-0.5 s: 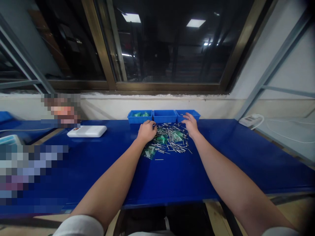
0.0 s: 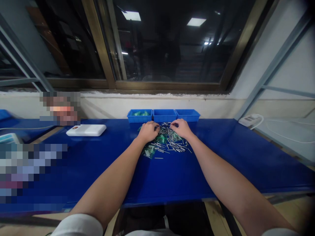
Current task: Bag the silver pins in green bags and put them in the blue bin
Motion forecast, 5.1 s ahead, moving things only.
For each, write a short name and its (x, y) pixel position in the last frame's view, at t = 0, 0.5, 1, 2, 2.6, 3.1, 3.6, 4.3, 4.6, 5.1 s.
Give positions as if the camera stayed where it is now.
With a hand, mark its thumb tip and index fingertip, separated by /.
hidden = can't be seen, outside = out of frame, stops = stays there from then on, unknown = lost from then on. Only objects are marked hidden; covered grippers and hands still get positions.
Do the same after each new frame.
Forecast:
silver pin: hidden hidden hidden (163, 124) (174, 118) hidden hidden hidden hidden hidden
left hand: (159, 128)/(160, 127) (163, 132)/(163, 128) (163, 132)/(165, 129) (161, 125)/(162, 125) (159, 126)/(160, 123) (158, 126)/(159, 124) (158, 127)/(159, 125) (158, 127)/(159, 125) (159, 127)/(159, 125) (163, 134)/(162, 129)
right hand: (172, 126)/(170, 126) (164, 129)/(164, 128) (166, 128)/(166, 130) (165, 124)/(165, 125) (175, 118)/(174, 118) (177, 119)/(180, 113) (177, 120)/(181, 112) (180, 121)/(184, 113) (174, 124)/(173, 122) (165, 132)/(164, 131)

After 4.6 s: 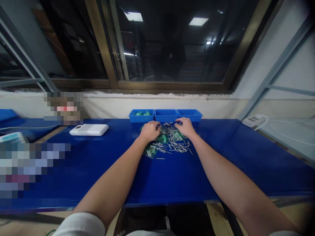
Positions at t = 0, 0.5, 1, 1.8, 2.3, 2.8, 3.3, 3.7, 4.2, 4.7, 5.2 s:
silver pin: hidden hidden hidden (166, 124) (176, 117) hidden hidden hidden hidden hidden hidden
left hand: (160, 127)/(161, 125) (165, 134)/(164, 129) (165, 133)/(165, 128) (162, 126)/(162, 129) (159, 124)/(158, 120) (161, 128)/(152, 124) (163, 129)/(155, 122) (166, 132)/(161, 124) (165, 133)/(163, 126) (165, 126)/(166, 126) (163, 125)/(163, 127)
right hand: (176, 124)/(175, 122) (167, 132)/(165, 131) (167, 129)/(167, 131) (167, 125)/(167, 126) (177, 120)/(176, 119) (180, 122)/(182, 114) (179, 124)/(183, 114) (168, 129)/(168, 125) (166, 129)/(166, 131) (167, 123)/(169, 130) (167, 125)/(168, 125)

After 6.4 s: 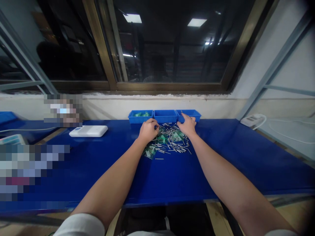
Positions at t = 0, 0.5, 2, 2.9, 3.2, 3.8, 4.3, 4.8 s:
silver pin: hidden hidden (164, 125) (171, 119) hidden hidden hidden hidden
right hand: (178, 122)/(181, 113) (173, 125)/(174, 118) (166, 125)/(166, 125) (173, 121)/(172, 119) (175, 124)/(175, 115) (170, 126)/(173, 115) (170, 125)/(173, 116) (176, 123)/(174, 123)

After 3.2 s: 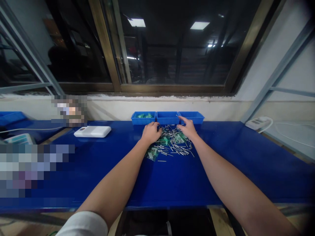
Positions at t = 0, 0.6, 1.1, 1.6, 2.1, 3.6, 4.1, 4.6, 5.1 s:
pile of silver pins: (174, 142) (174, 142) (174, 142) (174, 142) (174, 142) (170, 141) (168, 137) (170, 140) (170, 140)
small green bag: (153, 154) (153, 154) (153, 154) (153, 154) (153, 154) (158, 148) hidden hidden hidden
small green bag: (165, 141) (165, 141) (165, 141) (165, 141) (165, 141) (165, 140) (166, 134) hidden hidden
left hand: (161, 128)/(160, 124) (162, 129)/(162, 127) (164, 130)/(163, 128) (162, 131)/(162, 129) (163, 131)/(162, 130) (162, 159)/(156, 129) (170, 144)/(165, 128) (168, 134)/(169, 129) (170, 131)/(170, 133)
right hand: (178, 125)/(178, 117) (173, 127)/(176, 117) (172, 127)/(176, 118) (179, 125)/(177, 125) (176, 128)/(174, 128) (180, 156)/(182, 129) (169, 136)/(170, 131) (172, 129)/(170, 128) (174, 124)/(172, 123)

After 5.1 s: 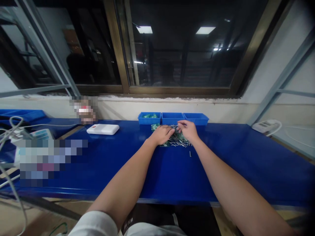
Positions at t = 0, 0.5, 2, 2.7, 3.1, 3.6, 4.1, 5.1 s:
left hand: (175, 130)/(174, 133) (172, 127)/(171, 123) (164, 127)/(165, 124) (170, 130)/(168, 128) (170, 131)/(169, 131) (170, 131)/(170, 130) (171, 127)/(173, 126) (166, 125)/(167, 122)
right hand: (178, 124)/(177, 123) (176, 124)/(176, 123) (178, 126)/(181, 116) (174, 129)/(175, 126) (173, 131)/(173, 131) (174, 128)/(173, 129) (174, 122)/(176, 124) (183, 122)/(184, 116)

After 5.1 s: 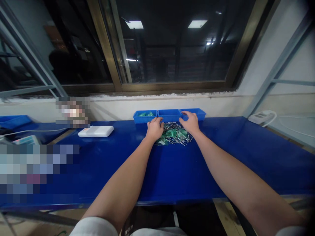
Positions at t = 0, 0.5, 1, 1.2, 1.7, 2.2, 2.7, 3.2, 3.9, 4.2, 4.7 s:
left hand: (162, 123)/(163, 120) (164, 127)/(165, 124) (166, 128)/(166, 127) (165, 129)/(166, 128) (164, 128)/(165, 128) (167, 126)/(169, 125) (166, 124)/(168, 124) (165, 123)/(166, 120) (161, 126)/(162, 125) stops
right hand: (181, 119)/(181, 113) (182, 122)/(186, 113) (174, 125)/(176, 121) (171, 128)/(172, 126) (171, 127)/(171, 125) (170, 126)/(168, 125) (171, 123)/(170, 123) (174, 120)/(173, 119) (185, 117)/(186, 113) (181, 119)/(183, 112) (173, 123)/(177, 115)

